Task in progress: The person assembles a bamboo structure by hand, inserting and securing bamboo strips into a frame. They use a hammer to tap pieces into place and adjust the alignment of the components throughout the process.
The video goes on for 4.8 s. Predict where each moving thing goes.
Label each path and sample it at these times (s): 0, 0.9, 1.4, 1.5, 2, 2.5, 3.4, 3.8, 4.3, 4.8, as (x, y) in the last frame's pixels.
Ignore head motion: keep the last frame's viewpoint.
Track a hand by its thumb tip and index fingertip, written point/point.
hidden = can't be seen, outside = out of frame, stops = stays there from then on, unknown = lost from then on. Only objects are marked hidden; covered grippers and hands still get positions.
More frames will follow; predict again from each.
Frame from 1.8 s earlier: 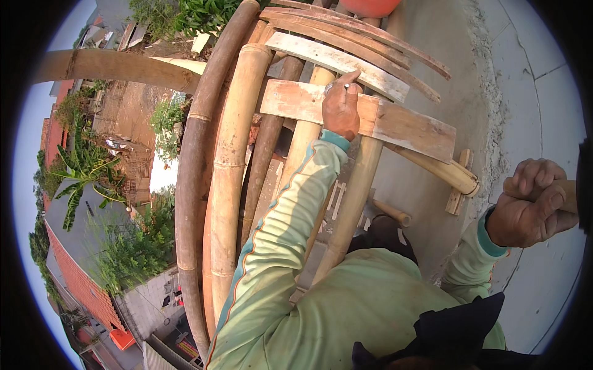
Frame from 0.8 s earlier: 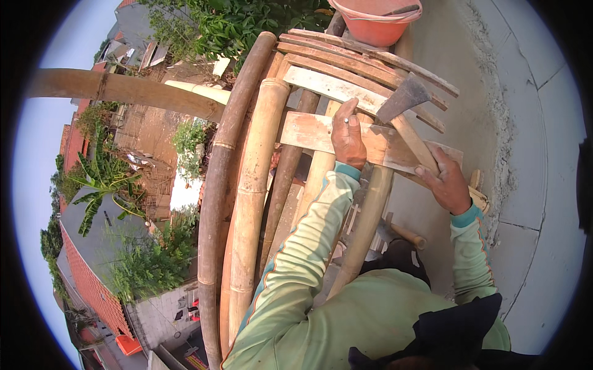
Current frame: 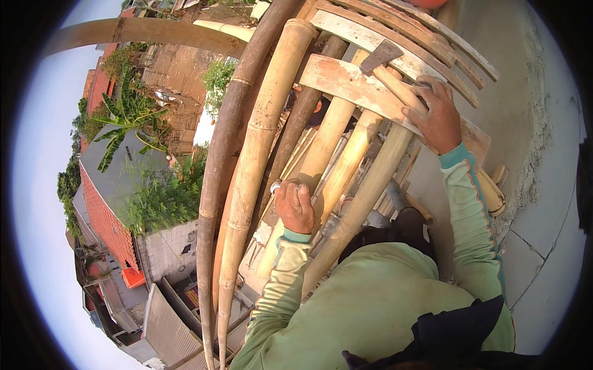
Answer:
hatchet with wooden handle: (393, 80) (420, 109) (399, 77) (399, 78) (392, 81) (388, 79) (402, 95) (409, 100) (406, 106) (395, 109)
left hand: (307, 183)/(306, 187) (306, 213)/(283, 213) (307, 210)/(288, 213) (306, 211)/(289, 215) (303, 209)/(288, 214) (307, 199)/(287, 201) (315, 215)/(294, 211) (320, 218)/(299, 211) (316, 224)/(295, 214) (311, 216)/(282, 214)
right hand: (409, 110)/(415, 90) (413, 111)/(415, 93) (415, 111)/(420, 92) (415, 112)/(420, 92) (409, 114)/(416, 95) (407, 115)/(410, 89) (407, 131)/(414, 89) (408, 137)/(417, 94) (410, 142)/(415, 99) (406, 141)/(409, 103)

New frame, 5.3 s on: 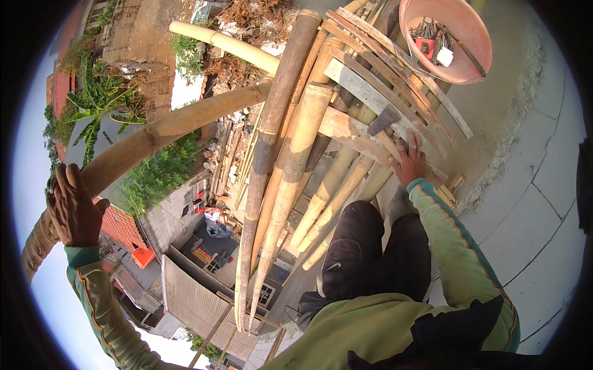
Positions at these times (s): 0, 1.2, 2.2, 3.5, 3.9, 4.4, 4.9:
hatchet with wooden handle: (386, 135) (386, 133) (386, 141) (419, 291) (451, 172) (389, 63) (428, 60)
left hand: (96, 200)/(75, 170) (83, 197)/(69, 178) (100, 205)/(81, 187) (113, 177)/(104, 167) (115, 190)/(101, 171) (116, 200)/(99, 188) (99, 221)/(96, 227)
right hand: (392, 160)/(397, 138) (386, 159)/(393, 133) (392, 159)/(400, 146) (398, 298)/(398, 300) (440, 200)/(453, 187) (407, 81)/(405, 74) (445, 75)/(443, 64)

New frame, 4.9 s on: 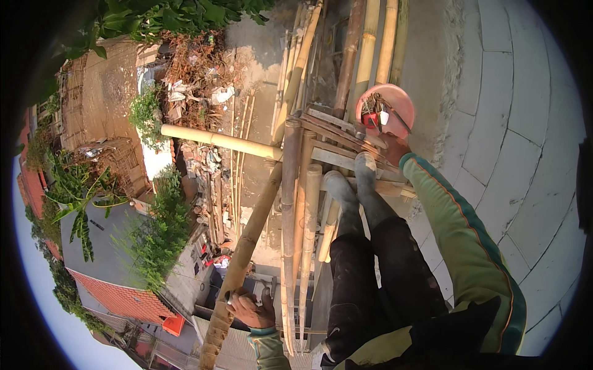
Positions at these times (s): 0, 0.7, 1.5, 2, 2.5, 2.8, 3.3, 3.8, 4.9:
hatchet with wooden handle: (372, 140) (415, 33) (400, 12) (361, 38) (332, 81) (327, 111) (345, 157) (339, 151) (345, 173)
orange plastic bucket: (385, 113) (410, 46) (383, 4) (374, 20) (369, 34) hidden hidden hidden hidden
thick pale bamboo pole: (309, 227) (309, 227) (309, 227) (309, 227) (309, 227) (309, 227) (309, 227) (309, 227) (360, 227)
left hand: (260, 293)/(251, 299) (208, 355)/(203, 342) (226, 332)/(228, 327) (240, 294)/(244, 290) (266, 252)/(270, 246) (360, 182)/(363, 173) (385, 163)/(392, 157) (352, 195)/(357, 190) (372, 187)/(374, 183)
right hand: (383, 146)/(381, 138) (431, 44)/(432, 37) (413, 18)/(411, 11) (371, 37)/(373, 29) (342, 78)/(331, 68) (328, 98)/(320, 102) (334, 145)/(335, 150) (332, 138)/(331, 145) (358, 169)/(352, 169)

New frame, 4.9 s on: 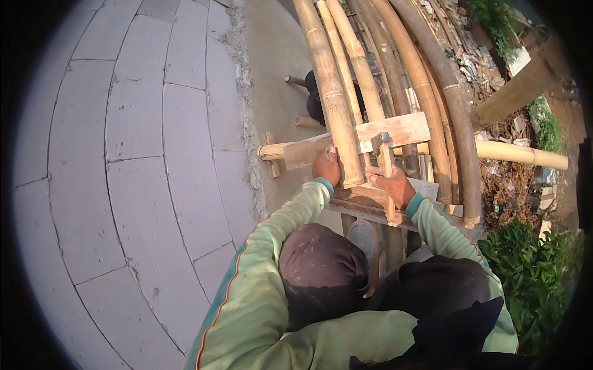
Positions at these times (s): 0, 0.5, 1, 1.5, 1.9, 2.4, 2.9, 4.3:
hatchet with wooden handle: (385, 159) (386, 161) (472, 149) (483, 178) (437, 170) (394, 149) (396, 175) (404, 177)
thick pale bamboo pole: (332, 97) (328, 86) (317, 61) (303, 70) (308, 96) (311, 116) (315, 111) (309, 116)
dark brown bamboo pole: (452, 97) (452, 97) (452, 97) (446, 72) (399, 101) (351, 117) stops
left hand: (332, 147)/(330, 149) (335, 153)/(331, 157) (354, 161)/(326, 155) (330, 163)/(303, 160) (321, 156)/(305, 158) (319, 155)/(306, 157) (320, 155)/(306, 154) (303, 181)/(309, 190)
right hand: (373, 178)/(375, 165) (387, 185)/(391, 171) (460, 165)/(472, 151) (466, 197)/(478, 177) (429, 194)/(432, 172) (391, 171)/(396, 157) (397, 196)/(401, 175) (413, 196)/(416, 181)

